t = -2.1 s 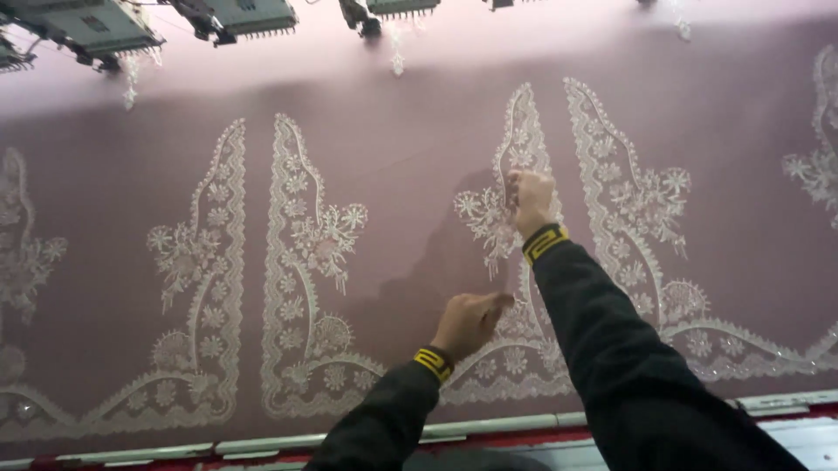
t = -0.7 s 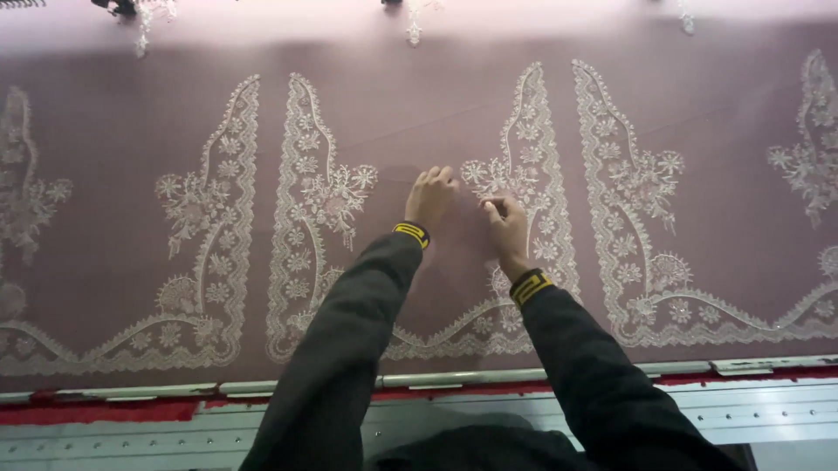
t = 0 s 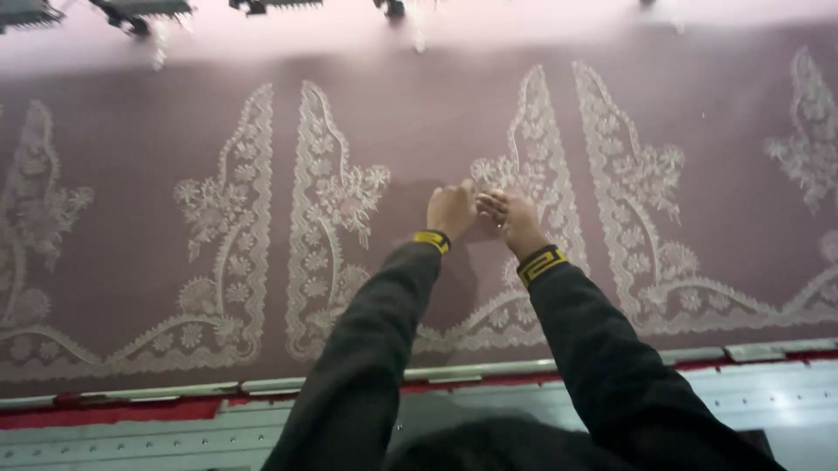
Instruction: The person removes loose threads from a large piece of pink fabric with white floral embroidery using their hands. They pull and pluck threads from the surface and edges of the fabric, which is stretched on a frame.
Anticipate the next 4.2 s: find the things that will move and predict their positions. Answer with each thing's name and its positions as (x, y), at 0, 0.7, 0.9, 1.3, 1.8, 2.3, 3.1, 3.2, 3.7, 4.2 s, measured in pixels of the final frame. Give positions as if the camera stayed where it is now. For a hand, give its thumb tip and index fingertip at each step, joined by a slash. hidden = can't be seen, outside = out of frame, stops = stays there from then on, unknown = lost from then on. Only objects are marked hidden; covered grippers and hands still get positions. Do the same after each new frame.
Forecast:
left hand: (471, 197)/(469, 195) (443, 181)/(450, 182) (405, 159)/(416, 159) (381, 147)/(390, 144) (349, 163)/(343, 150) (356, 169)/(324, 145) (345, 156)/(347, 168) (354, 153)/(359, 158) (470, 159)/(480, 161) (500, 121)/(498, 158)
right hand: (491, 195)/(485, 192) (464, 174)/(452, 164) (411, 190)/(402, 176) (386, 187)/(389, 190) (377, 164)/(372, 156) (357, 157)/(363, 147) (349, 150)/(339, 147) (369, 152)/(360, 150) (460, 114)/(457, 109) (510, 114)/(513, 118)

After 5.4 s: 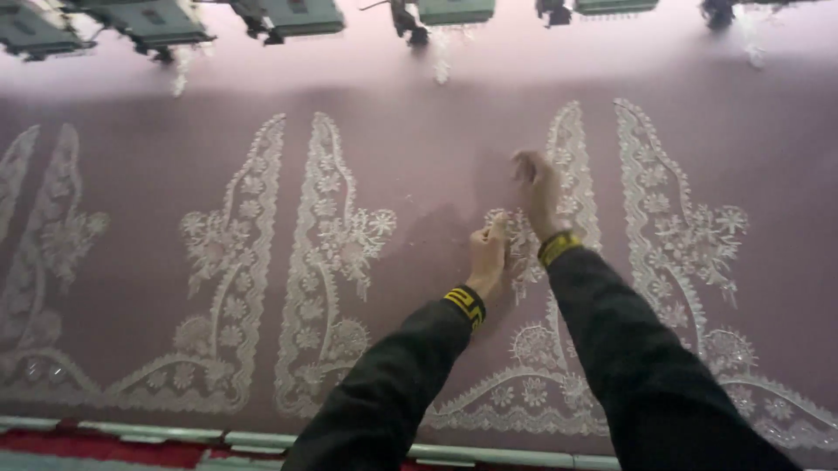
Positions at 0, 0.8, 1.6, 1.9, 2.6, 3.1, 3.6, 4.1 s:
bunch of loose pink threads: (414, 229) hidden hidden (451, 293) (386, 335) (376, 329) (376, 315) (375, 302)
left hand: (502, 214)/(495, 243) (451, 283)/(447, 241) (451, 235)/(419, 202) (464, 311)/(457, 308) (354, 257)/(342, 258) (343, 258)/(339, 253) (373, 241)/(371, 243) (346, 253)/(341, 251)
right hand: (529, 165)/(514, 160) (459, 265)/(453, 235) (433, 347)/(423, 312) (460, 286)/(464, 252) (411, 320)/(400, 318) (372, 273)/(361, 279) (369, 282)/(367, 272) (389, 283)/(380, 276)

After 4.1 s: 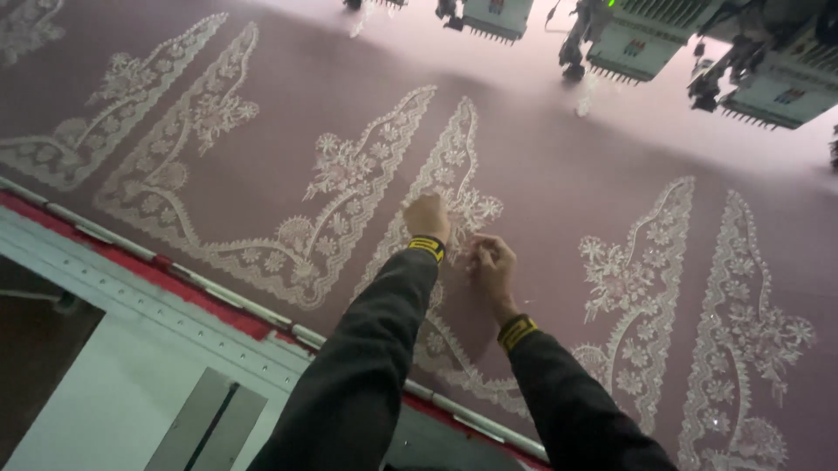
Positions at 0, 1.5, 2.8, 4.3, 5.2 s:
bunch of loose pink threads: (466, 256) (485, 292) hidden (489, 267) (511, 256)
left hand: (442, 212)/(436, 209) (458, 226)/(439, 219) (446, 209)/(446, 211) (439, 207)/(440, 215) (441, 192)/(441, 196)
right hand: (480, 246)/(475, 238) (510, 251)/(500, 238) (485, 256)/(482, 239) (461, 223)/(455, 213) (464, 228)/(457, 218)

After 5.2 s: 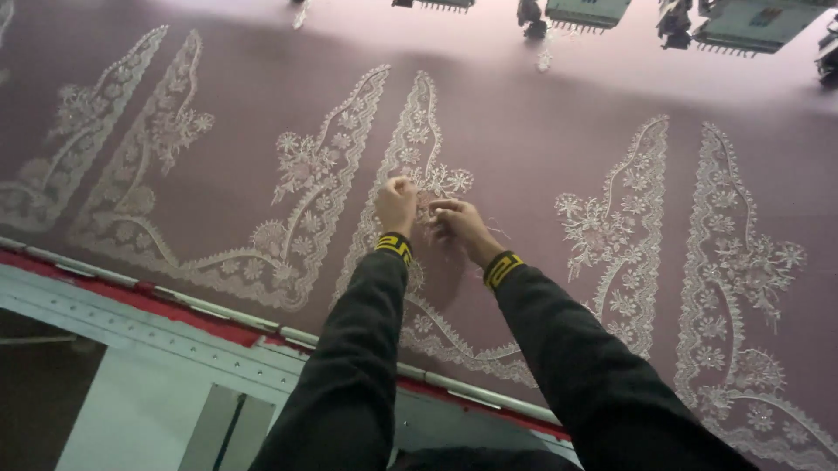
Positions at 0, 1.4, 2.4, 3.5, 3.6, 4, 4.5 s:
left hand: (409, 180)/(411, 184) (398, 149)/(406, 162) (413, 198)/(406, 198) (409, 197)/(412, 198) (413, 201)/(415, 202) (417, 196)/(420, 195) (417, 190)/(415, 191)
right hand: (436, 214)/(428, 205) (425, 207)/(422, 201) (409, 211)/(410, 208) (398, 205)/(404, 213) (400, 210)/(405, 211) (415, 212)/(408, 208) (427, 207)/(419, 199)

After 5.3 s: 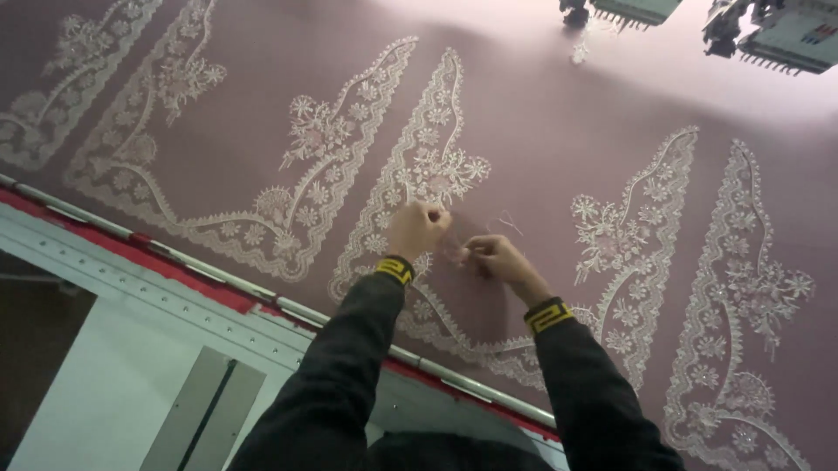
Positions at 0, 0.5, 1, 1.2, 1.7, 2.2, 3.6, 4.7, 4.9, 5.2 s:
bunch of loose pink threads: (461, 254) (475, 249) (482, 264) (482, 264) (482, 264) hidden (521, 289) (511, 289) stops
left hand: (445, 220)/(440, 227) (440, 165)/(442, 161) (453, 157)/(455, 156) (453, 158)/(455, 157) (450, 164)/(452, 161) (477, 263)/(485, 240) (519, 280)/(535, 253) (586, 313)/(594, 311) (591, 322)/(601, 322) (581, 322)/(586, 334)
right hand: (474, 258)/(460, 250) (481, 236)/(472, 228) (458, 175)/(455, 164) (458, 173)/(454, 173) (457, 177)/(449, 173) (484, 277)/(479, 261) (658, 298)/(645, 284) (596, 281)/(593, 281) (599, 291)/(594, 278) (574, 353)/(569, 336)

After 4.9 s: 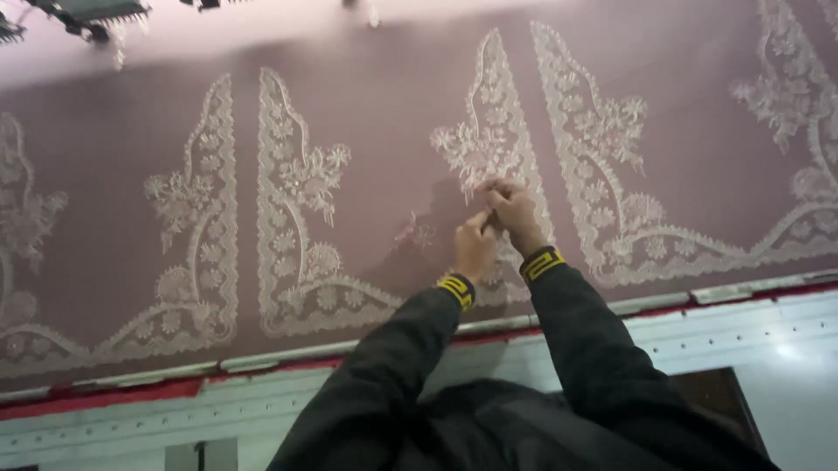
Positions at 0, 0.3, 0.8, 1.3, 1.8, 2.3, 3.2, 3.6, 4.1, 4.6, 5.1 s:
bunch of loose pink threads: (414, 233) (414, 233) (414, 233) (414, 233) (414, 233) (414, 233) (414, 233) (414, 233) (414, 233) (414, 233) (434, 241)
left hand: (491, 225)/(500, 220) (481, 229)/(492, 236) (426, 224)/(435, 220) (463, 260)/(460, 245) (469, 266)/(469, 265) (471, 255)/(472, 257) (474, 261)/(474, 255) (471, 269)/(473, 263) (461, 260)/(465, 259) (463, 253)/(468, 258) (427, 238)/(435, 241)
right hand: (487, 196)/(479, 188) (491, 257)/(481, 246) (488, 242)/(485, 238) (489, 233)/(484, 230) (505, 242)/(497, 238) (498, 254)/(487, 244) (486, 253)/(478, 245) (485, 261)/(482, 256) (475, 274)/(466, 260) (470, 276)/(464, 268) (467, 270)/(462, 264)

